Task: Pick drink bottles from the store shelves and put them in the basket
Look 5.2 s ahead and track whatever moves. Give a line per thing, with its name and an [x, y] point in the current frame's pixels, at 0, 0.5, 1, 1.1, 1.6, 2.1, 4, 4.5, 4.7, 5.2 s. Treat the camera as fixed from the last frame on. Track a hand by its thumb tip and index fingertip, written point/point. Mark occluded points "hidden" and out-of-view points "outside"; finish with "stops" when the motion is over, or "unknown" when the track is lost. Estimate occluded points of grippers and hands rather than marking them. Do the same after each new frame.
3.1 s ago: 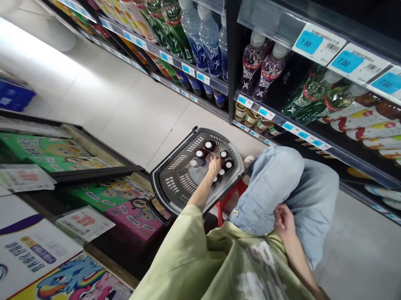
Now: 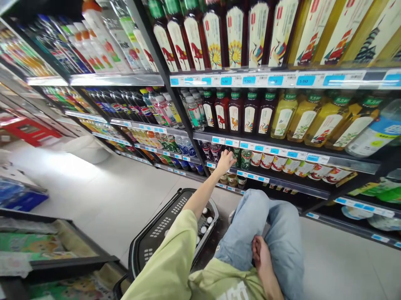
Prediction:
green-label bottle with white cap: [232, 160] [231, 217] [256, 270] [254, 272] [251, 265] [242, 242] [202, 211] [201, 211] hidden hidden
left hand: [234, 160]/[233, 157] [239, 202]/[236, 202] [267, 243]/[261, 239] [266, 243]/[260, 240] [240, 239]/[240, 230] [230, 225]/[227, 220] [206, 215]/[206, 213] [212, 187]/[213, 188] [237, 164]/[237, 156] [246, 153]/[244, 150]
right hand: [254, 232]/[254, 244] [251, 238]/[251, 240] [255, 251]/[237, 249] [251, 251]/[235, 248] [264, 242]/[246, 244] [257, 239]/[249, 249] [245, 231]/[243, 246] [247, 233]/[244, 247] [247, 232]/[244, 246] [251, 232]/[247, 242]

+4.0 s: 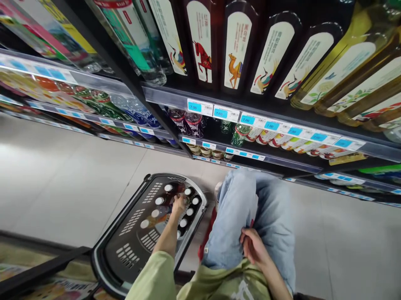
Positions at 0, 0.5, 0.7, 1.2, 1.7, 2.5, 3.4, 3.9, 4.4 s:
green-label bottle with white cap: [240, 134] [240, 134] [240, 134] [238, 137] [240, 152] [261, 221] [266, 233] [252, 232] [247, 233]
left hand: [189, 204]/[189, 200] [194, 174]/[195, 174] [231, 147]/[229, 134] [244, 130]/[240, 124] [246, 150]/[243, 148] [289, 228]/[283, 220] [286, 225]/[273, 217] [252, 216]/[250, 215] [226, 235]/[236, 223]
right hand: [243, 228]/[241, 242] [245, 229]/[242, 242] [245, 229]/[242, 242] [250, 230]/[244, 237] [249, 228]/[243, 234] [251, 240]/[262, 211] [274, 233]/[252, 246] [248, 250]/[260, 229] [247, 247]/[262, 230]

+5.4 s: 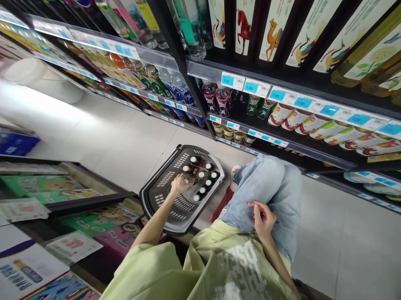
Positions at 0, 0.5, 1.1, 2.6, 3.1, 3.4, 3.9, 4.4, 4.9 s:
green-label bottle with white cap: [190, 180] [199, 180] [198, 181] stops
green-label bottle with white cap: [253, 105] [253, 105] [253, 105] hidden hidden hidden [247, 110] [255, 137] [263, 213]
left hand: [190, 183]/[186, 179] [200, 184]/[199, 180] [200, 184]/[199, 179] [252, 107]/[250, 98] [258, 102]/[260, 99] unknown
right hand: [256, 206]/[253, 204] [257, 205]/[254, 204] [256, 203]/[253, 203] [256, 205]/[250, 203] [258, 202]/[253, 202] [257, 201]/[251, 201] [256, 201]/[250, 201] [262, 205]/[258, 196] [248, 237]/[256, 211]

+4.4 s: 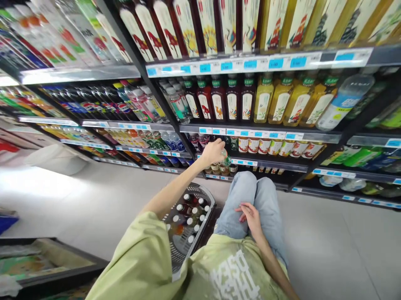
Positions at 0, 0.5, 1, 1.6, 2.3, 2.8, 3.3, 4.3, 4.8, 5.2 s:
green-label bottle with white cap: [224, 157] [240, 207] [241, 215] [249, 197] [250, 196] [252, 197] [225, 210] hidden hidden [186, 230]
left hand: [221, 154]/[222, 150] [240, 193]/[244, 187] [248, 207]/[254, 197] [251, 186]/[251, 182] [244, 176]/[242, 178] [237, 186]/[242, 180] [205, 206]/[205, 201] unknown
right hand: [242, 205]/[241, 203] [234, 234]/[238, 210] [233, 232]/[234, 215] [258, 205]/[240, 216] [253, 208]/[258, 202] unknown

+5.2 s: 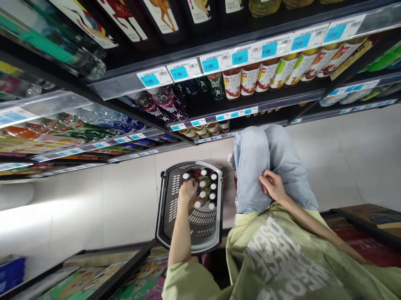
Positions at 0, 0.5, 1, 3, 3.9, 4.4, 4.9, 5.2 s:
green-label bottle with white cap: [216, 87] [216, 89] hidden [262, 175] [260, 171] [273, 171] [237, 197] [202, 215]
left hand: [198, 182]/[197, 181] [220, 81]/[213, 72] unknown
right hand: [258, 176]/[264, 183] [262, 175]/[265, 182] [262, 172]/[265, 179] [283, 178]/[267, 191] [264, 191]/[271, 170] [289, 171]/[277, 184] [267, 186]/[262, 178] [267, 186]/[264, 179]

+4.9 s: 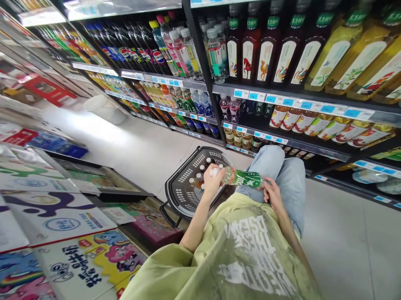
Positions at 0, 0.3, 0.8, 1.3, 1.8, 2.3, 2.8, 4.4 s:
green-label bottle with white cap: [240, 178] [211, 176] [196, 197] [199, 194] [199, 193] [199, 190] [197, 184] [207, 160]
left hand: [225, 168]/[219, 172] [202, 170]/[197, 174] [194, 195]/[189, 194] [203, 198]/[199, 199] [201, 194]/[197, 194] [201, 193]/[198, 191] [199, 187]/[196, 187] [252, 175]/[255, 162]

